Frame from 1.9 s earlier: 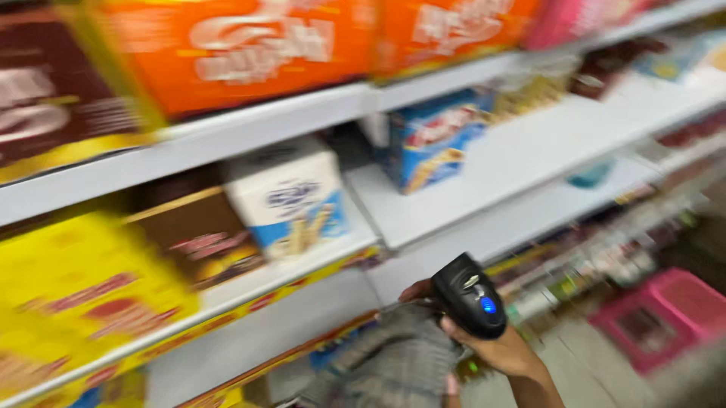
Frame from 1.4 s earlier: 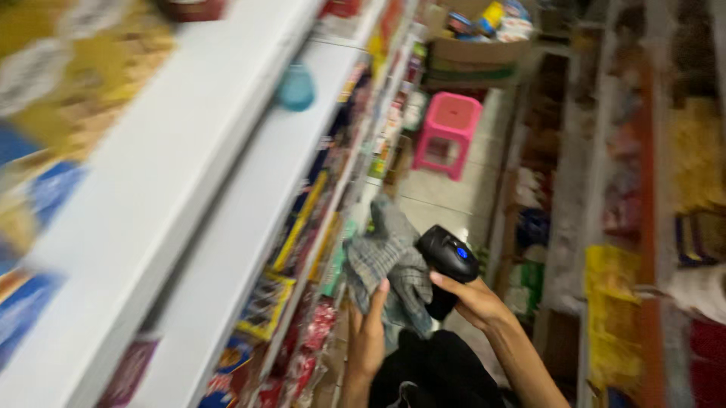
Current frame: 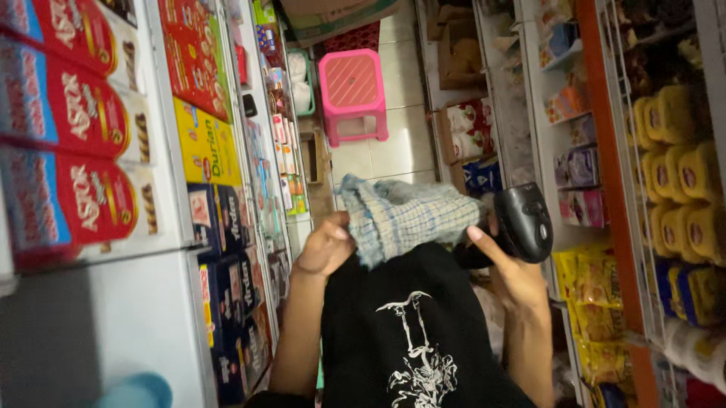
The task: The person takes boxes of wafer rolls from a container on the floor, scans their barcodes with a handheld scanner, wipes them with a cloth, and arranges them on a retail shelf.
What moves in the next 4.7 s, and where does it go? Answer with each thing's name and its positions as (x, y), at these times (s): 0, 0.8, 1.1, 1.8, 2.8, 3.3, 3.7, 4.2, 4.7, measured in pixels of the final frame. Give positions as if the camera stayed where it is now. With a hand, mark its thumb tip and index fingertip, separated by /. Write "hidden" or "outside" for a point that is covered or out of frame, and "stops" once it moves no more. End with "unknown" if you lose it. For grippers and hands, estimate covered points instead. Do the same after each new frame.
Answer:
black handheld barcode scanner: (522, 223) (521, 48) outside outside outside outside outside outside outside
grey-blue checked cloth: (403, 218) (414, 85) (440, 46) outside outside outside outside outside outside
left hand: (346, 225)/(371, 213) (398, 102)/(406, 92) (426, 54)/(434, 49) outside outside outside outside outside outside
right hand: (470, 236)/(491, 226) (490, 55)/(494, 51) outside outside outside outside outside outside outside

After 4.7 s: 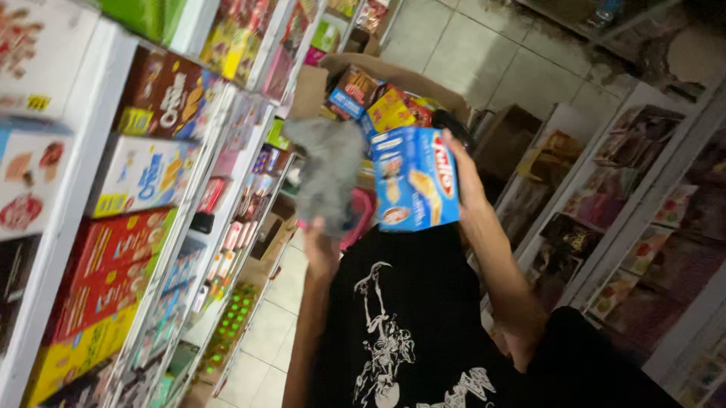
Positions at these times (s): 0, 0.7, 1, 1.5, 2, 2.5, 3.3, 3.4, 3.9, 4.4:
black handheld barcode scanner: (450, 126) (351, 229) (332, 251) (291, 276) (279, 304) (336, 268) (282, 301) (281, 320) (300, 317) (337, 290)
grey-blue checked cloth: (328, 172) (237, 282) (236, 373) (291, 318) (247, 380) outside outside outside (207, 400) (250, 395)
blue Fullo wafer roll box: (415, 179) (305, 330) (302, 377) (343, 372) (280, 400) (279, 392) outside outside (262, 401) (285, 359)
left hand: (318, 214)/(320, 192) (308, 351)/(290, 301) (306, 398)/(267, 366) (347, 376)/(340, 351) outside/(282, 387) outside outside outside/(255, 403) outside/(270, 373) (341, 384)/(308, 371)
right hand: (446, 134)/(424, 144) (319, 272)/(329, 220) (317, 292)/(309, 241) (304, 320)/(278, 272) (310, 361)/(269, 292) (340, 329)/(330, 272) (315, 350)/(270, 294) (312, 374)/(268, 322) (283, 358)/(276, 323) (319, 334)/(310, 308)

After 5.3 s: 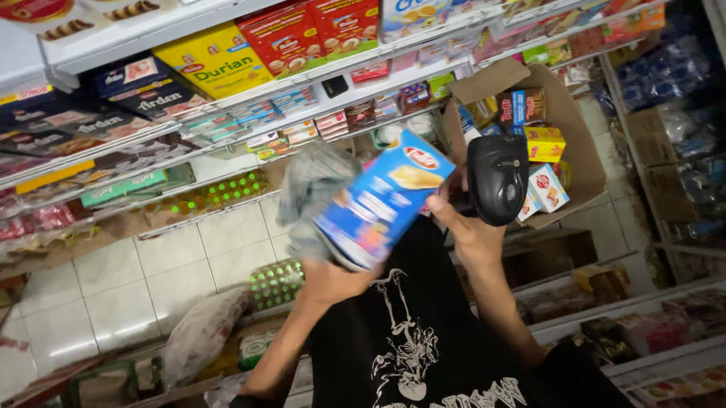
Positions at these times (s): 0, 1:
black handheld barcode scanner: (497, 178) (426, 208)
grey-blue checked cloth: (313, 195) (351, 197)
blue Fullo wafer roll box: (382, 199) (389, 249)
right hand: (429, 205)/(461, 165) (396, 256)/(403, 221)

